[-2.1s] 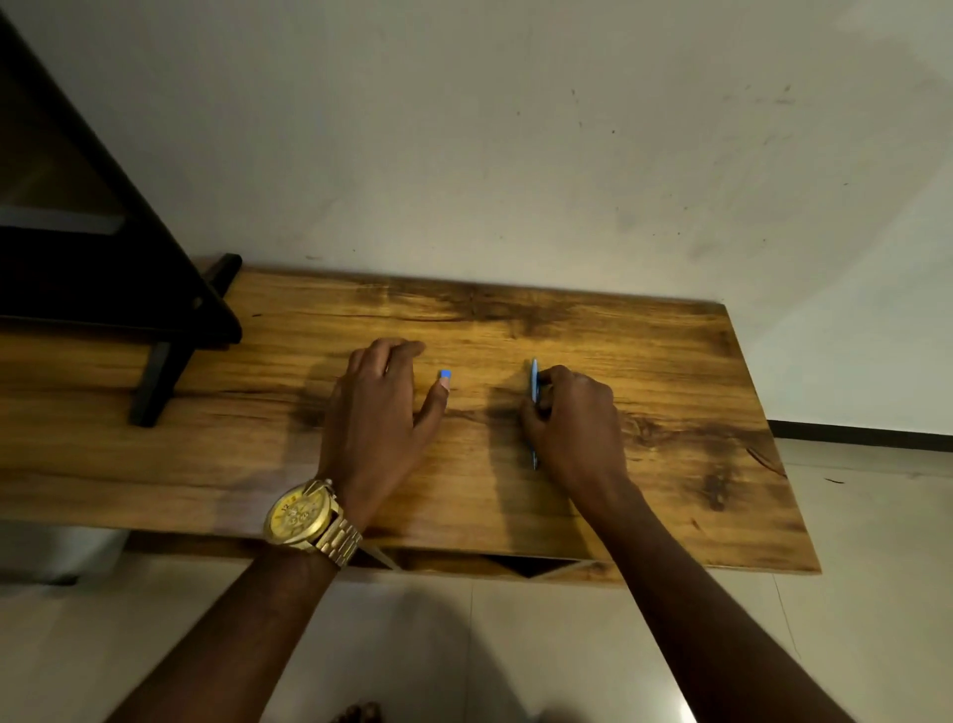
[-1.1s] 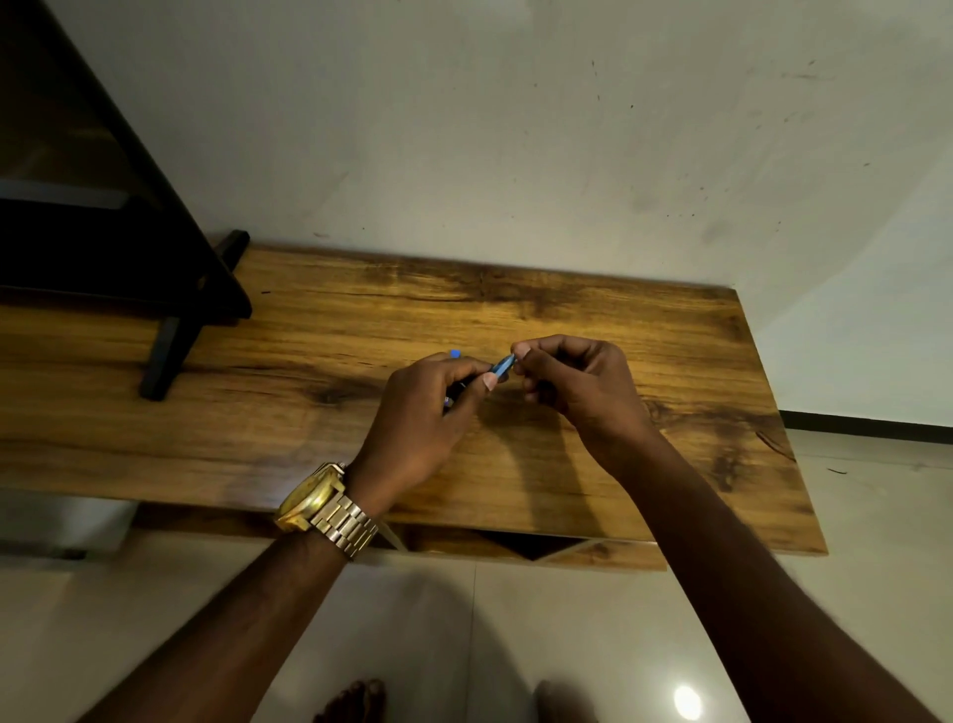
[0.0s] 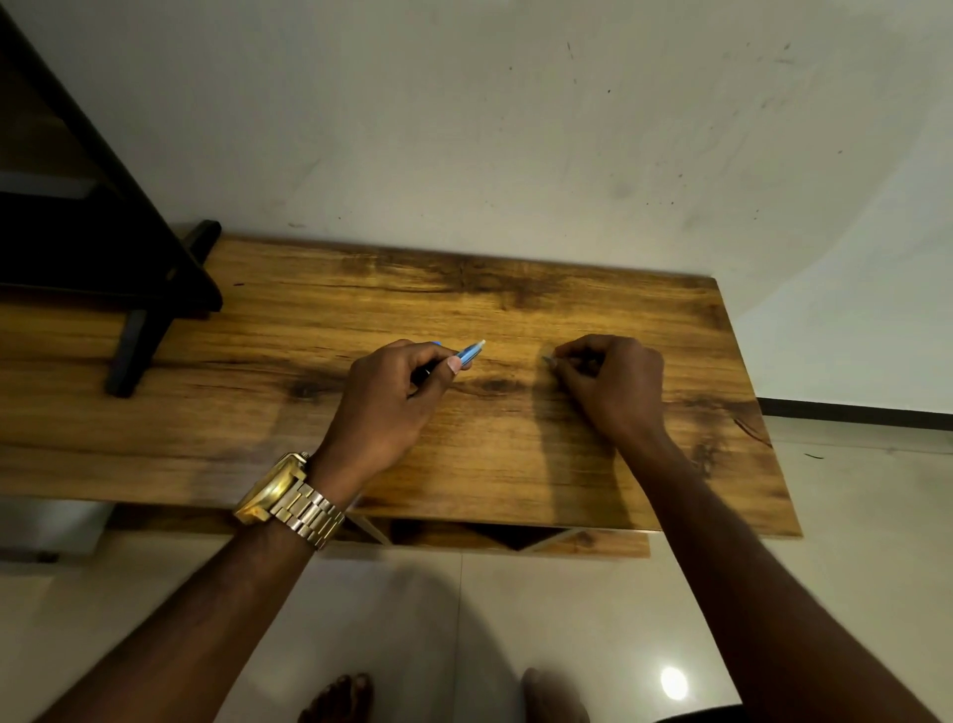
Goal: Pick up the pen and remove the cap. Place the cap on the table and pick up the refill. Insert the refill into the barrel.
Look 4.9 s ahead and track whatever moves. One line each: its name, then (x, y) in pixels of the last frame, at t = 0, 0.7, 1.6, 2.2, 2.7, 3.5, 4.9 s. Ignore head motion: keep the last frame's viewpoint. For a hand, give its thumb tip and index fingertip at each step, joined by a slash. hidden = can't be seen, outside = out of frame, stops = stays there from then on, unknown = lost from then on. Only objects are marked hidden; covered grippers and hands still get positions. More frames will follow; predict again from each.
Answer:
blue mechanical pencil: (450, 364) (464, 370) (463, 372) (466, 369) (492, 394) (492, 381) (547, 358)
small blue tube cap: (434, 345) (434, 345) (434, 345) hidden hidden hidden (486, 403)
tiny white pencil eraser: (482, 343) (500, 350) (567, 352) hidden hidden hidden (569, 351)
left hand: (452, 358)/(467, 354) (467, 363)/(481, 362) (467, 364)/(483, 359) (471, 360)/(482, 358) (491, 381)/(494, 373) (470, 347)/(462, 346) (463, 453)/(453, 440)
right hand: (560, 351)/(562, 342) (510, 356)/(506, 360) (572, 343)/(576, 341) (597, 328)/(563, 331) (552, 344)/(487, 340) (489, 383)/(496, 377) (477, 412)/(479, 417)

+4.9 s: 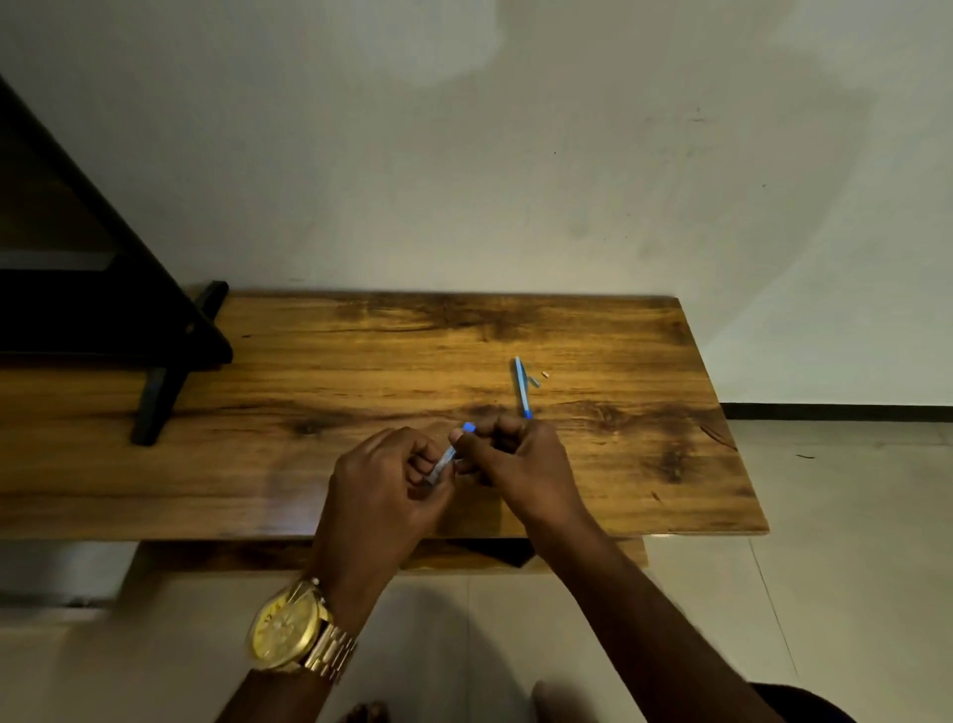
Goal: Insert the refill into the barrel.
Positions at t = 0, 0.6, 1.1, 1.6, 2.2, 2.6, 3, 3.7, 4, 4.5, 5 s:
clear lead refill tube: (444, 459) (444, 457) (404, 431) (404, 417) (515, 450) (513, 439) (483, 422) (396, 414) (399, 415) stops
small blue tube cap: (468, 428) (457, 427) (460, 413) (445, 443) stops
thin pencil lead: hidden hidden hidden hidden hidden hidden (535, 435) (556, 433) (537, 437) (512, 422) (483, 404)
left hand: (450, 474)/(439, 463) (453, 439)/(454, 429) (409, 416)/(413, 413) (409, 409)/(414, 402) (521, 439)/(515, 438) (521, 423)/(519, 423) (481, 409)/(480, 407) (399, 400)/(388, 402) (482, 413)/(482, 392) (497, 439)/(487, 432) (481, 406)/(474, 410)
right hand: (460, 436)/(462, 441) (467, 420)/(461, 421) (468, 420)/(465, 411) (484, 389)/(478, 387) (575, 379)/(500, 356) (571, 385)/(499, 364) (585, 381)/(518, 357) (619, 367)/(538, 353) (591, 363)/(507, 364) (555, 357)/(473, 377) (496, 391)/(489, 391)

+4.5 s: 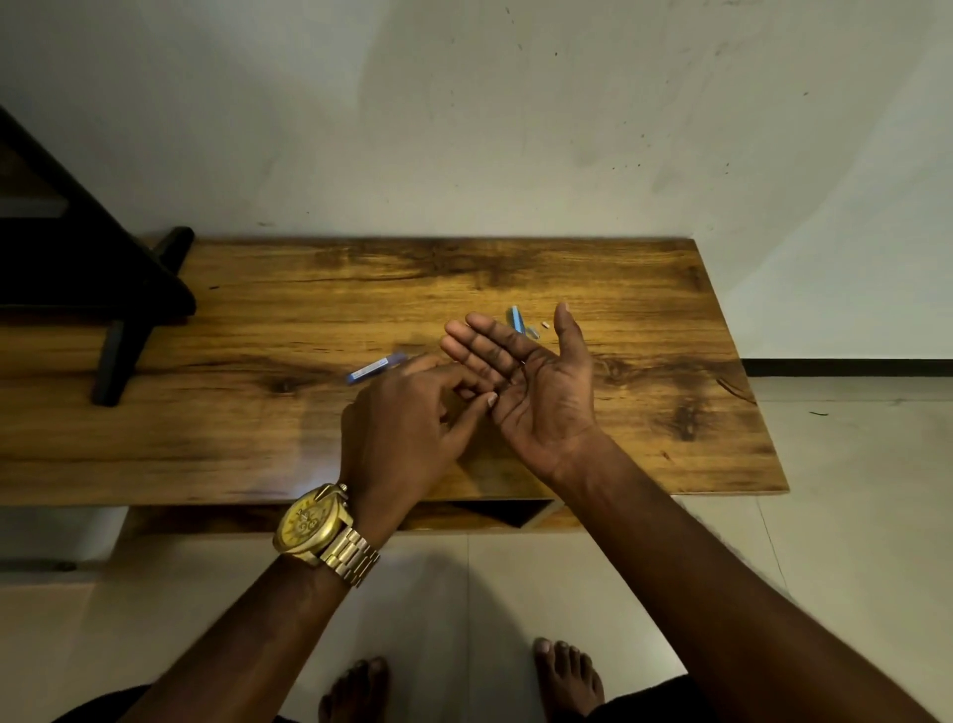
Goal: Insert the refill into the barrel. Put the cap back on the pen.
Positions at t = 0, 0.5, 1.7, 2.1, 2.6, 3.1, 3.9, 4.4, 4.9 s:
blue mechanical pencil: (518, 323) (518, 323) (486, 342) (439, 335) (447, 339) (450, 341) (455, 345) (473, 354) (441, 331)
thin pencil lead: (508, 374) (475, 355) hidden hidden (587, 293) (557, 291) hidden hidden hidden
left hand: (491, 393)/(480, 387) (471, 356)/(464, 362) (481, 359)/(476, 355) (428, 352)/(429, 336) (433, 355)/(436, 335) (435, 358)/(438, 335) (437, 362)/(439, 338) (465, 374)/(467, 355) (434, 355)/(432, 338)
right hand: (556, 300)/(464, 326) (489, 340)/(482, 340) (604, 256)/(604, 255) (574, 278)/(571, 286) (558, 283)/(550, 285) (555, 290)/(546, 289) (539, 303)/(537, 304) (530, 321)/(527, 299) (553, 322)/(559, 313)

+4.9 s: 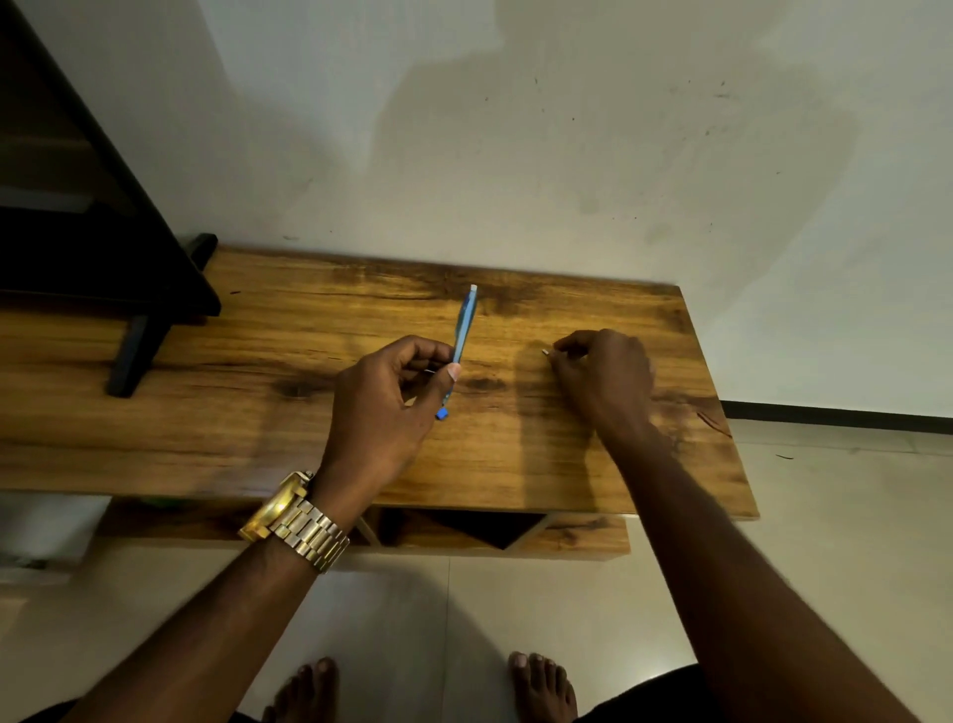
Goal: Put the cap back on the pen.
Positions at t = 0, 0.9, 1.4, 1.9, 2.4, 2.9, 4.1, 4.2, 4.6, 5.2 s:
blue mechanical pencil: (459, 347) (476, 351) (478, 356) (470, 357) (475, 368) (461, 342) (473, 350) (476, 352) (479, 358) (484, 366)
translucent pencil end cap: (591, 376) (591, 376) (591, 376) (591, 376) (591, 376) (591, 376) hidden hidden (541, 309) (534, 327)
tiny white pencil eraser: (545, 352) (536, 313) (536, 315) (531, 317) (537, 348) (502, 285) (518, 298) (524, 304) (531, 313) hidden
left hand: (451, 368)/(450, 353) (463, 366)/(466, 350) (460, 370)/(466, 352) (456, 369)/(462, 351) (455, 376)/(463, 360) (449, 358)/(453, 342) (461, 366)/(464, 351) (464, 370)/(467, 355) (466, 373)/(469, 357) (470, 380)/(474, 365)
right hand: (553, 349)/(559, 341) (547, 321)/(544, 304) (551, 323)/(541, 318) (546, 326)/(536, 320) (548, 351)/(543, 344) (622, 338)/(622, 330) (578, 301)/(573, 291) (567, 310)/(562, 297) (552, 319)/(550, 306) (543, 334)/(542, 320)

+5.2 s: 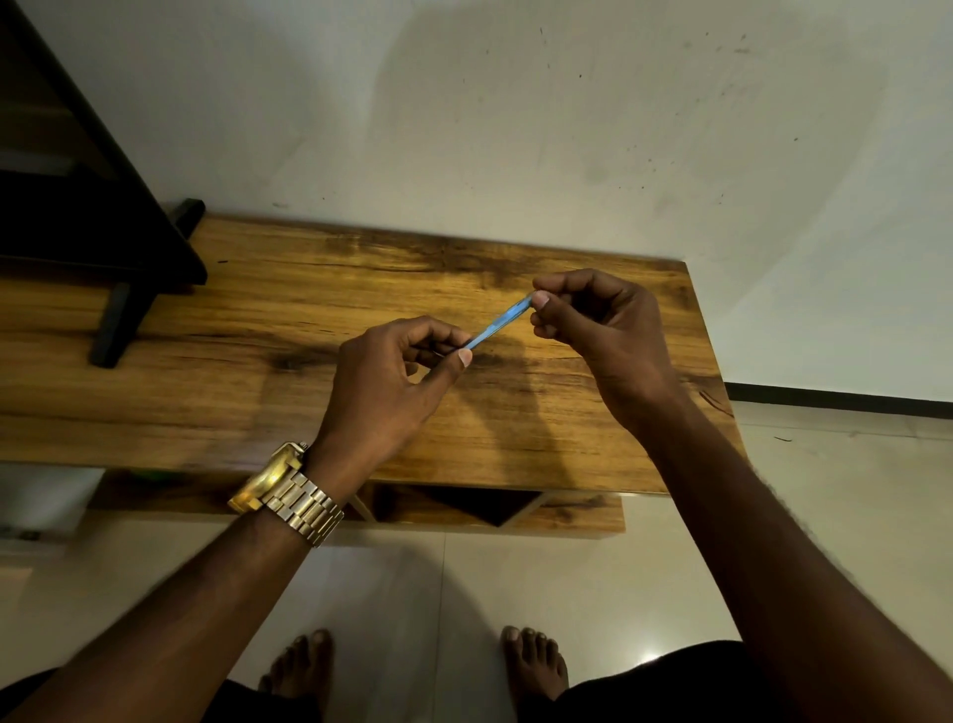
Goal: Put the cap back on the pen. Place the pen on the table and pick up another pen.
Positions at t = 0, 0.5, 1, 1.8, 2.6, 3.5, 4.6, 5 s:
blue mechanical pencil: (479, 338) (488, 332) (523, 346) (511, 376) stops
clear lead refill tube: hidden hidden (385, 350) (384, 356) (407, 318) (435, 331) (439, 342) (435, 330)
small blue tube cap: (437, 389) (437, 389) (437, 389) (433, 388) hidden hidden (464, 326) (463, 313)
translucent pencil end cap: (533, 298) (518, 272) (525, 298) (506, 311) (506, 311) hidden hidden hidden
left hand: (466, 354)/(469, 338) (476, 354)/(476, 345) (394, 341)/(390, 327) (381, 365)/(378, 352) (404, 338)/(397, 328) (423, 353)/(419, 340) (426, 358)/(426, 342) (421, 348)/(422, 333)
right hand: (542, 307)/(541, 292) (515, 318)/(505, 313) (524, 332)/(529, 338) (441, 370)/(437, 351) (457, 354)/(448, 347) (467, 317)/(467, 306) (473, 328)/(471, 314) (479, 324)/(470, 306)

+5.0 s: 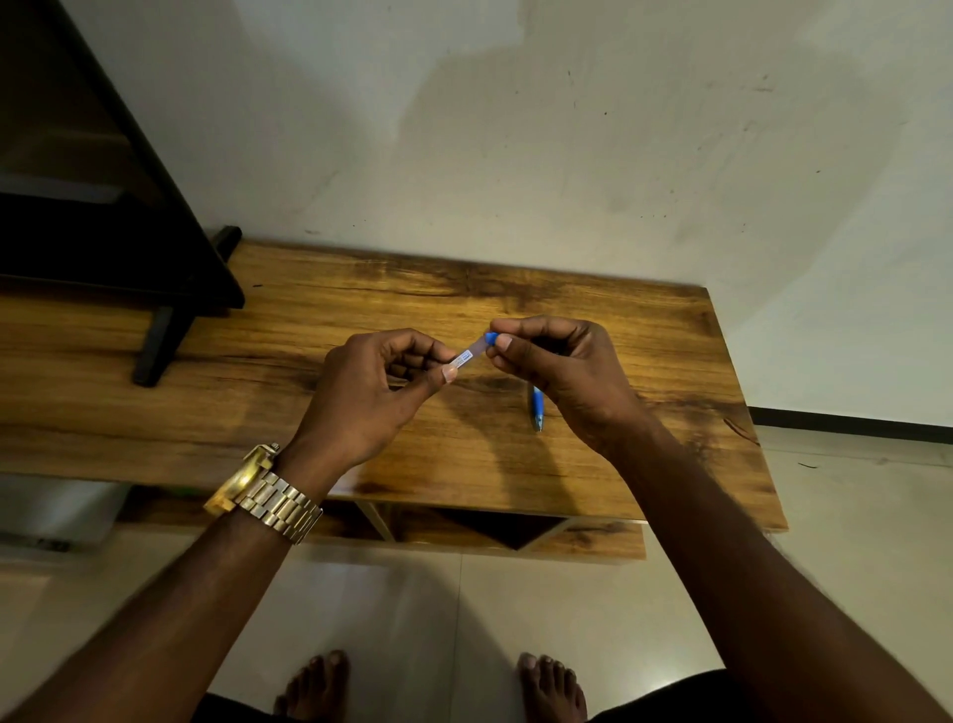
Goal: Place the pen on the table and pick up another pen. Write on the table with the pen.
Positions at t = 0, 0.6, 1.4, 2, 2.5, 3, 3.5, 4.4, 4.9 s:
blue mechanical pencil: (538, 401) (538, 401) (536, 382) (581, 298) (633, 325) (627, 313) (608, 322) (596, 327) (598, 324)
clear lead refill tube: (465, 356) (471, 375) (448, 369) (445, 377) stops
small blue tube cap: (491, 340) (500, 367) (452, 351) stops
translucent pencil end cap: hidden hidden (532, 338) (631, 240) (710, 279) (705, 260) (672, 260) (647, 261) (650, 258)
left hand: (450, 373)/(451, 359) (453, 381)/(455, 365) (445, 382)/(439, 380) (435, 364)/(431, 369) (449, 428)/(438, 427) (461, 439)/(452, 430) (461, 439)/(453, 429) (468, 434)/(456, 427) (469, 434)/(457, 430)
right hand: (507, 350)/(497, 333) (513, 370)/(527, 348) (526, 372)/(543, 369) (585, 287)/(578, 281) (706, 258)/(656, 322) (691, 239)/(656, 314) (653, 247)/(632, 323) (637, 241)/(619, 322) (641, 239)/(619, 321)

